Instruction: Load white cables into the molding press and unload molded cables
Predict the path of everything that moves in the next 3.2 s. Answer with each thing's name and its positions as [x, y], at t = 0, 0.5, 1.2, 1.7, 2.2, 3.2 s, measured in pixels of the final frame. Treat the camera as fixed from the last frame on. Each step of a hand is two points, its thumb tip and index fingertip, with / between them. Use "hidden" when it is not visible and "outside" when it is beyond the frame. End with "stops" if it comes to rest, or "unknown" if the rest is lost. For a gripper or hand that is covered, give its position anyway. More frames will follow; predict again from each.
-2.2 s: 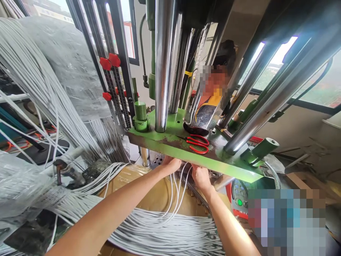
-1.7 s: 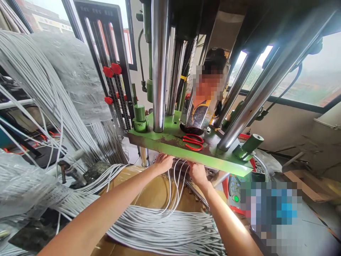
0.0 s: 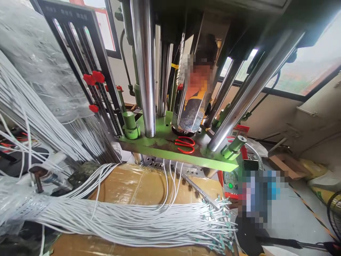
metal fixture bar: [198, 189] [198, 189] [198, 189] [193, 176] [199, 184] [199, 184]

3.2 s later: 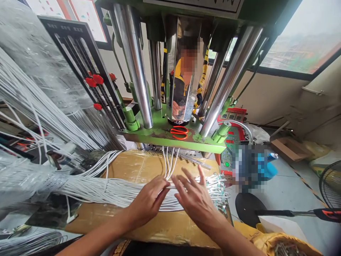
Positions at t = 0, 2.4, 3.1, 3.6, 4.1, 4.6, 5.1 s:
metal fixture bar: [195, 161] [184, 179] stops
small bunch of white cables: [166, 186] [160, 213] [159, 218] [155, 213] [157, 210] [157, 208] [159, 206]
left hand: [166, 190]/[170, 191] [173, 207]/[189, 203] [180, 192]/[183, 195] [178, 187]/[177, 185] [177, 191]/[183, 195] [176, 189]/[184, 190] [175, 178]/[172, 166]
right hand: [181, 191]/[172, 178] [189, 197]/[186, 181] [184, 199]/[185, 181] [184, 196]/[185, 181] [185, 195]/[185, 180] [185, 195]/[185, 179] [185, 192]/[184, 180]

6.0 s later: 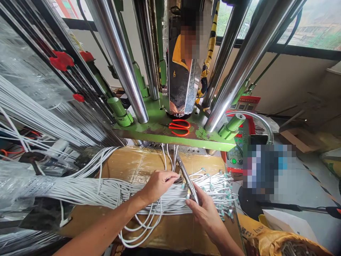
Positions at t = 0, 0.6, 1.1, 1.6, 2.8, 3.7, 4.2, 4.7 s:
metal fixture bar: [188, 181] [189, 181] [192, 180] [192, 181] [203, 183] stops
metal fixture bar: hidden hidden [177, 133] [177, 133] [177, 133] [192, 148] [202, 157] [215, 170]
small bunch of white cables: [169, 158] [169, 158] [169, 158] [169, 158] [160, 150] [147, 144] [177, 165] [220, 219]
small bunch of white cables: [156, 203] [159, 199] [161, 196] [163, 194] [181, 185] stops
left hand: [176, 177]/[181, 178] [166, 172]/[165, 168] [177, 171]/[182, 172] [177, 168]/[183, 164] [173, 148]/[170, 141] [166, 139]/[170, 142] [187, 157]/[187, 165] [204, 182]/[200, 189]
right hand: [187, 197]/[185, 182] [189, 198]/[189, 182] [193, 200]/[190, 183] [194, 200]/[191, 182] unknown

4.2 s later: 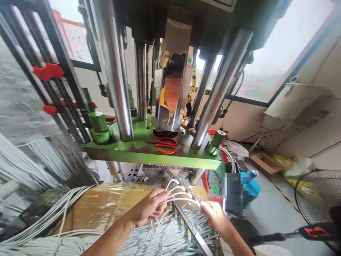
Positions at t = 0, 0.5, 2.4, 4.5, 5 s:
metal fixture bar: [185, 189] [197, 201] [179, 192] stops
small bunch of white cables: [165, 199] [180, 224] [99, 204] [65, 207] [65, 207]
small bunch of white cables: [165, 233] [165, 233] hidden [158, 191] [157, 189]
left hand: [172, 191]/[172, 200] [188, 217]/[185, 228] [73, 166]/[74, 164] [160, 167]/[159, 163] [159, 167]/[160, 169]
right hand: [201, 201]/[203, 215] [215, 215]/[215, 231] unknown

